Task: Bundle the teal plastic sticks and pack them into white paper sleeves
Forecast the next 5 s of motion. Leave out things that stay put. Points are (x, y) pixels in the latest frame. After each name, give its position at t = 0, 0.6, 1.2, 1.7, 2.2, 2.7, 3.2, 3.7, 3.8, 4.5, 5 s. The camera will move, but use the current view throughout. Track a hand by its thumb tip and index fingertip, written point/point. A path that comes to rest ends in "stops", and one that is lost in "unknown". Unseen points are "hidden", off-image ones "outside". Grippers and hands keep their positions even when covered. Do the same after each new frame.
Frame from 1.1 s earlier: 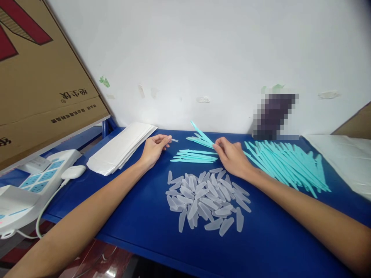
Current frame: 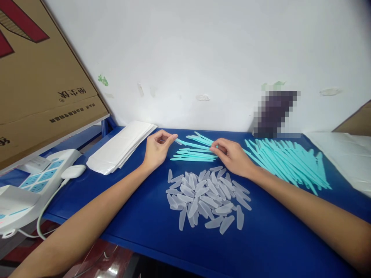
teal plastic stick: hidden hidden (198, 150) (205, 138) (204, 135) (200, 137) (198, 141) (198, 141) (198, 141) (197, 145) (198, 146)
translucent plastic cap: (174, 138) (182, 143) hidden hidden hidden hidden hidden hidden hidden hidden hidden
translucent plastic cap: hidden hidden hidden hidden (170, 167) (171, 135) (176, 136) (176, 137) (175, 136) (181, 144) (182, 144)
left hand: (177, 136)/(172, 141) (181, 139)/(179, 143) (174, 168)/(175, 165) (173, 177)/(177, 173) (172, 173)/(174, 168) (171, 137)/(171, 135) (176, 140)/(174, 138) (175, 139)/(174, 137) (175, 139)/(173, 137) (180, 144)/(181, 143) (179, 144)/(182, 139)
right hand: (212, 148)/(213, 152) (210, 147)/(214, 151) (213, 150)/(212, 153) (214, 144)/(216, 149) (218, 141)/(218, 144) (217, 143)/(217, 148) (215, 144)/(216, 149) (216, 144)/(216, 149) (216, 144)/(216, 149) (214, 146)/(214, 150) (213, 147)/(213, 150)

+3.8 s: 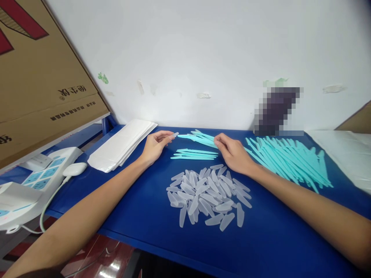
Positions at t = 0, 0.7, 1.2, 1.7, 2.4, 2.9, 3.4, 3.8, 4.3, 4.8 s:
teal plastic stick: hidden hidden hidden hidden hidden (196, 148) (196, 148) (197, 147) (202, 135) (201, 138)
translucent plastic cap: (176, 134) (182, 142) (183, 143) hidden hidden hidden hidden hidden hidden hidden
translucent plastic cap: hidden hidden hidden hidden hidden hidden hidden (198, 171) (176, 129) (177, 134)
left hand: (175, 137)/(174, 135) (180, 143)/(181, 141) (179, 142)/(183, 137) (188, 167)/(189, 166) (197, 172)/(199, 171) (199, 177)/(198, 177) (193, 177)/(197, 170) (195, 175)/(198, 173) (176, 133)/(175, 132) (176, 137)/(176, 134)
right hand: (217, 142)/(217, 147) (215, 144)/(214, 148) (214, 145)/(214, 148) (211, 151)/(212, 155) (208, 151)/(211, 153) (209, 150)/(213, 152) (209, 151)/(211, 153) (210, 149)/(213, 153) (215, 143)/(218, 148) (218, 141)/(217, 144)

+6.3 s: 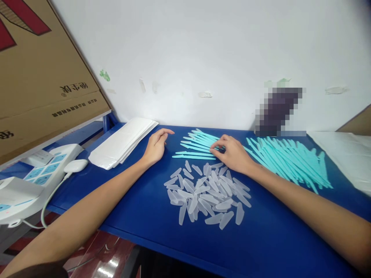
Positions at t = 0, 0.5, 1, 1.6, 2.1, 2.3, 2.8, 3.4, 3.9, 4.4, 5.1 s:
teal plastic stick: (198, 148) (200, 146) (200, 133) (198, 141) (198, 144) (197, 145) (200, 144) hidden hidden hidden hidden
teal plastic stick: hidden hidden (196, 153) (196, 153) (196, 153) (196, 153) (196, 153) (199, 154) (198, 150) (199, 152) (201, 134)
translucent plastic cap: hidden hidden hidden hidden hidden hidden hidden hidden (175, 147) (177, 138) (170, 132)
left hand: (167, 134)/(174, 134) (178, 139)/(176, 137) (177, 140)/(174, 132) (173, 138)/(177, 134) (179, 143)/(183, 141) (180, 143)/(187, 141) (176, 149)/(181, 145) (190, 169)/(188, 167) (178, 148)/(176, 149) (178, 142)/(179, 138) (171, 132)/(168, 131)
right hand: (211, 149)/(211, 151) (216, 151)/(216, 154) (213, 143)/(214, 146) (214, 142)/(216, 147) (211, 144)/(216, 150) (208, 145)/(212, 152) (215, 146)/(216, 149) (210, 157)/(215, 160) (212, 154)/(219, 158) (216, 157)/(219, 159) (218, 140)/(216, 143)

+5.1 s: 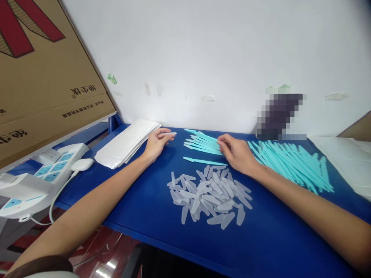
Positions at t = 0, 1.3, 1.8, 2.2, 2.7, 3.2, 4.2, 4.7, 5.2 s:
bundle of capped teal sticks: (204, 143) (204, 143) (204, 143) (204, 143) (204, 143) (204, 143) (204, 143) (200, 143) (193, 141)
teal plastic stick: (204, 137) (202, 138) (200, 144) (201, 152) hidden hidden hidden hidden hidden
teal plastic stick: (205, 161) (205, 161) (205, 161) (205, 161) (204, 157) (204, 147) (201, 151) hidden hidden
translucent plastic cap: (173, 134) (180, 135) (185, 141) (188, 149) hidden hidden hidden hidden hidden
translucent plastic cap: hidden hidden hidden hidden (190, 171) (180, 154) (186, 144) hidden hidden
left hand: (174, 134)/(171, 132) (179, 136)/(178, 135) (183, 141)/(182, 139) (184, 146)/(186, 139) (192, 173)/(192, 173) (182, 157)/(185, 154) (186, 143)/(184, 143) (167, 130)/(167, 128) (146, 137)/(135, 125)
right hand: (220, 143)/(218, 145) (219, 142)/(219, 147) (215, 146)/(214, 151) (214, 153)/(217, 154) (218, 159)/(224, 163) (222, 154)/(227, 155) (211, 157)/(217, 161) (204, 157)/(210, 137) (201, 152)/(203, 149)

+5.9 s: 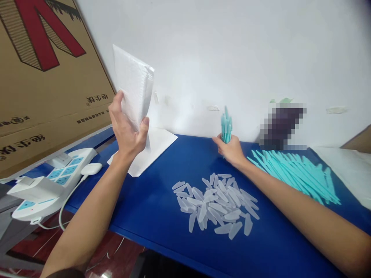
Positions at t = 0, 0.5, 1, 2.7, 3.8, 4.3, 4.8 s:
white paper sleeve: (133, 89) (149, 130) (170, 138) outside outside outside outside
bundle of capped teal sticks: (226, 128) (200, 148) (196, 146) hidden hidden hidden hidden
left hand: (150, 119)/(121, 91) (133, 118)/(149, 117) (158, 126)/(166, 126) (179, 138)/(189, 144) (182, 140)/(191, 146) stops
right hand: (213, 138)/(217, 144) (201, 155)/(206, 158) (198, 154)/(197, 152) outside (313, 175)/(306, 173) outside outside

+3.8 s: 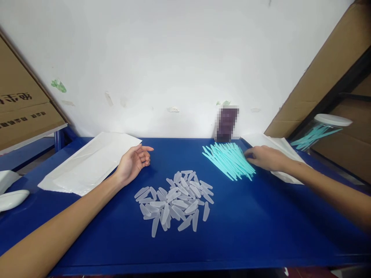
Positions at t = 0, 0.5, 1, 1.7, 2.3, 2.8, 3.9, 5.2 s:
white paper sleeve: (275, 150) (275, 150) (278, 156) (269, 155) stops
small bunch of teal sticks: hidden hidden hidden hidden hidden hidden (191, 158) (179, 161)
left hand: (143, 145)/(153, 150) (143, 145)/(153, 149) (143, 145)/(153, 149) (146, 147)/(154, 151) (150, 150)/(157, 155) (151, 151)/(158, 156) (183, 160)/(186, 156) (151, 149)/(155, 151)
right hand: (249, 159)/(245, 158) (306, 173)/(288, 154) (290, 170)/(282, 159) (273, 167)/(263, 157) (216, 161)/(224, 162) (212, 162)/(220, 168) (209, 158)/(209, 160) (228, 157)/(238, 160)

